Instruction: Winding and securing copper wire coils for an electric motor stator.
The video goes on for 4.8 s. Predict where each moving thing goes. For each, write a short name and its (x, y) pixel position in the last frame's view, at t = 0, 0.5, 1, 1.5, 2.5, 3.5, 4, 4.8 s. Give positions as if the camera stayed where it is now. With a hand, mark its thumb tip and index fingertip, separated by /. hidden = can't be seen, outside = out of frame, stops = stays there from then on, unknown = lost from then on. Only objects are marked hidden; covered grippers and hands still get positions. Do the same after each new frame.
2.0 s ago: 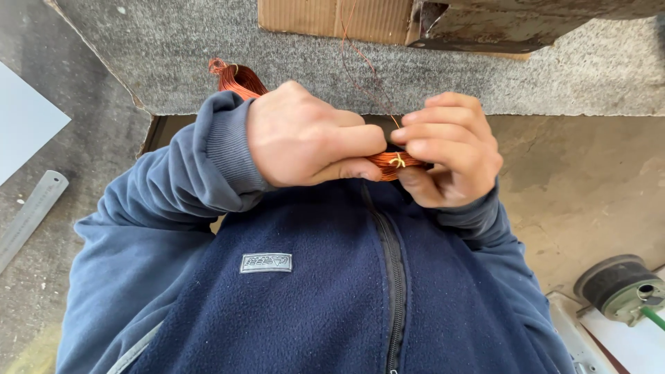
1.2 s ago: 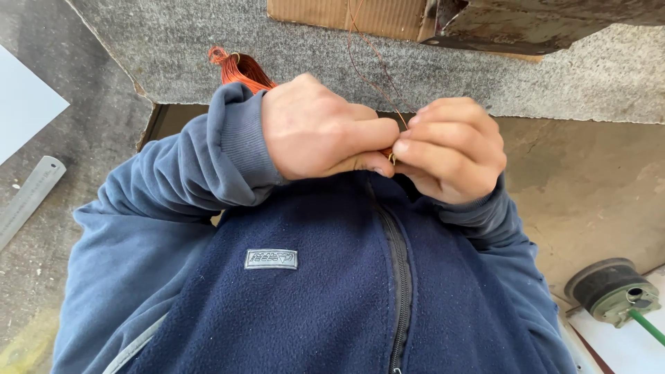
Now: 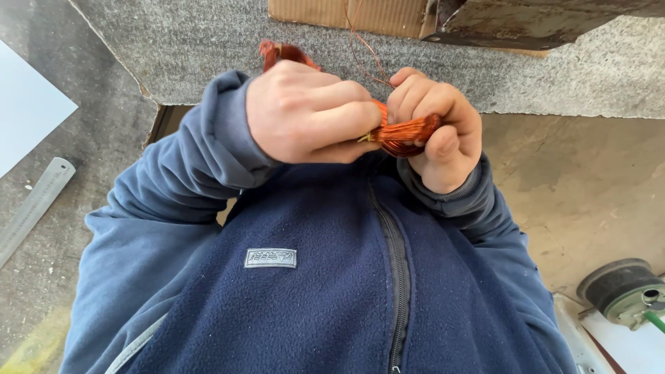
copper wire coil: (387, 127) (366, 111) (369, 113) (341, 88) (366, 58) (403, 95) (402, 76) (424, 95)
left hand: (370, 145)/(369, 119) (357, 151)/(365, 119) (349, 125)/(347, 102) (288, 78)/(286, 58) (318, 77)/(335, 44) (393, 117)/(410, 99) (382, 174)/(408, 165) (411, 164)/(426, 150)
right hand: (446, 144)/(419, 130) (417, 140)/(403, 123) (422, 123)/(402, 113) (456, 112)/(431, 86) (403, 91)/(410, 73) (406, 113)/(431, 66) (380, 151)/(402, 115) (437, 133)/(441, 110)

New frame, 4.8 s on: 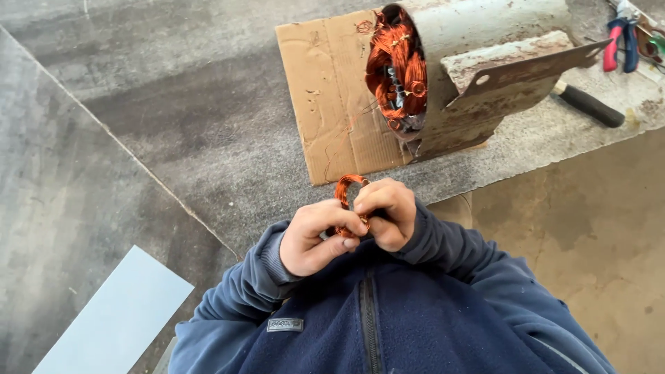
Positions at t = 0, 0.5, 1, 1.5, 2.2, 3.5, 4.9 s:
copper wire coil: (347, 203) (345, 217) (343, 217) (339, 210) (347, 213) (328, 199) (334, 197)
left hand: (355, 242)/(360, 231) (349, 243)/(349, 226) (353, 243)/(342, 230) (362, 239)/(367, 226) (355, 228)/(367, 201) (327, 209)/(330, 186) (329, 208)/(332, 184)
right hand: (366, 220)/(363, 207) (360, 239)/(358, 205) (358, 232)/(358, 211) (363, 217)/(365, 208) (370, 213)/(368, 205) (344, 205)/(346, 196) (367, 189)/(368, 180)

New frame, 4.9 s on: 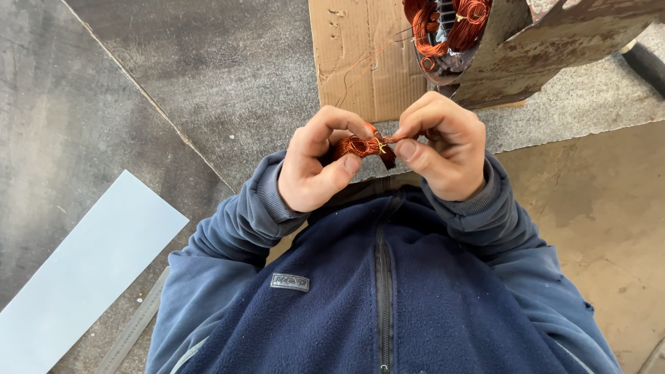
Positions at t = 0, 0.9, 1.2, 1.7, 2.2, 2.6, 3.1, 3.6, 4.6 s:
copper wire coil: (362, 146) (360, 143) (359, 144) (359, 141) (358, 148) (354, 148) (358, 148) (357, 155) (352, 162)
left hand: (354, 159)/(362, 131) (349, 154)/(360, 129) (349, 154)/(360, 130) (351, 151)/(359, 125) (354, 159)/(365, 135) (355, 159)/(364, 137) (355, 158)/(363, 134) (368, 174)/(374, 138) (371, 172)/(378, 150)
right hand: (401, 143)/(404, 132) (404, 136)/(405, 123) (393, 138)/(396, 123) (399, 133)/(402, 119) (386, 151)/(393, 141) (399, 150)/(383, 146) (433, 114)/(434, 96) (401, 160)/(411, 142) (449, 136)/(467, 104)

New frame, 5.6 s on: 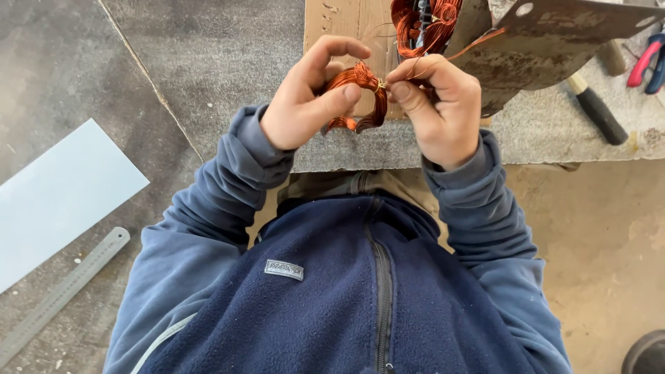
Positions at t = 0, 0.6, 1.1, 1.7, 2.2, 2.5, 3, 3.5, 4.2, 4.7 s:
copper wire coil: (359, 85) (362, 122) (370, 126) (361, 140) (362, 176) (357, 173) (367, 190) (367, 187) (365, 197) (364, 190)
left hand: (358, 96)/(366, 54) (346, 116)/(356, 118) (354, 121)/(362, 123) (351, 126)/(363, 131) (360, 171)/(365, 177) (359, 189)/(366, 177) (380, 200)/(373, 186) (372, 201)/(372, 195) stops
right hand: (393, 83)/(394, 78) (390, 138)/(374, 115) (398, 144)/(366, 153) (417, 157)/(409, 172) (405, 172)/(384, 165) (396, 179)/(382, 173) (389, 199)/(392, 192) (401, 190)/(394, 182) (392, 208)/(391, 199) (409, 189)/(397, 184)

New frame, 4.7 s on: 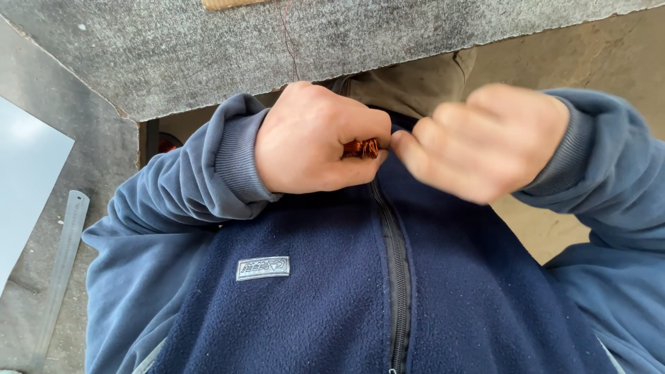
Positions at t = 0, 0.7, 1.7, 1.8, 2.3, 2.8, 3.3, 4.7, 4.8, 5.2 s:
copper wire coil: (361, 149) (356, 157) (326, 147) (320, 147) (288, 134) (287, 145) (292, 142) (287, 146) (284, 144) (284, 158)
left hand: (376, 161)/(378, 151) (373, 175)/(367, 166) (349, 167)/(346, 159) (343, 167)/(343, 159) (313, 137)/(315, 127) (315, 156)/(317, 147) (319, 152)/(316, 142) (302, 158)/(326, 91) (303, 158)/(308, 66) (305, 165)/(337, 127)
right hand: (425, 132)/(406, 130) (453, 136)/(429, 135) (452, 117)/(459, 117) (455, 101)/(471, 97) (351, 104)/(363, 94) (283, 60)/(295, 77) (296, 138)/(307, 90) (357, 24)/(357, 22) (358, 17)/(356, 16) (337, 25)/(337, 32)

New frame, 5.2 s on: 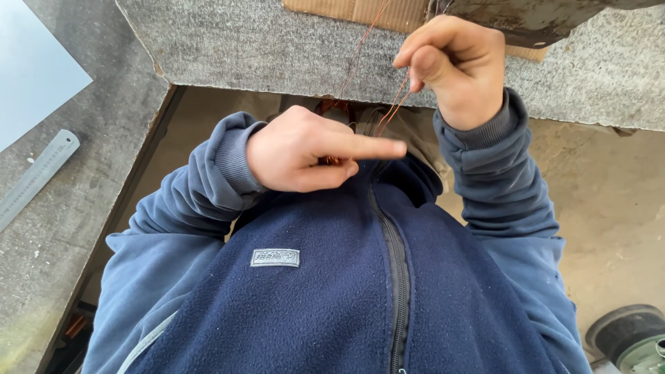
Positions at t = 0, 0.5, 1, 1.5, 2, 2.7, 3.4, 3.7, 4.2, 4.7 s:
copper wire coil: (332, 157) (329, 158) (331, 139) (335, 138) (336, 131) (344, 126) (351, 123) (344, 127) (349, 134) (358, 147)
left hand: (348, 169)/(398, 144) (345, 176)/(370, 176) (349, 157)/(351, 120) (353, 160)/(351, 128) (357, 150)/(359, 133) (351, 141)/(361, 107) (342, 133)/(353, 111) (342, 134)/(357, 117) (349, 143)/(365, 122) (363, 163)/(382, 136)
right hand: (427, 57)/(414, 61) (438, 117)/(466, 46) (417, 140)/(414, 122) (395, 125)/(374, 117) (435, 146)/(444, 125) (376, 137)/(382, 123) (380, 132)/(386, 112) (380, 124)/(362, 130) (400, 131)/(372, 124) (393, 154)/(391, 158)

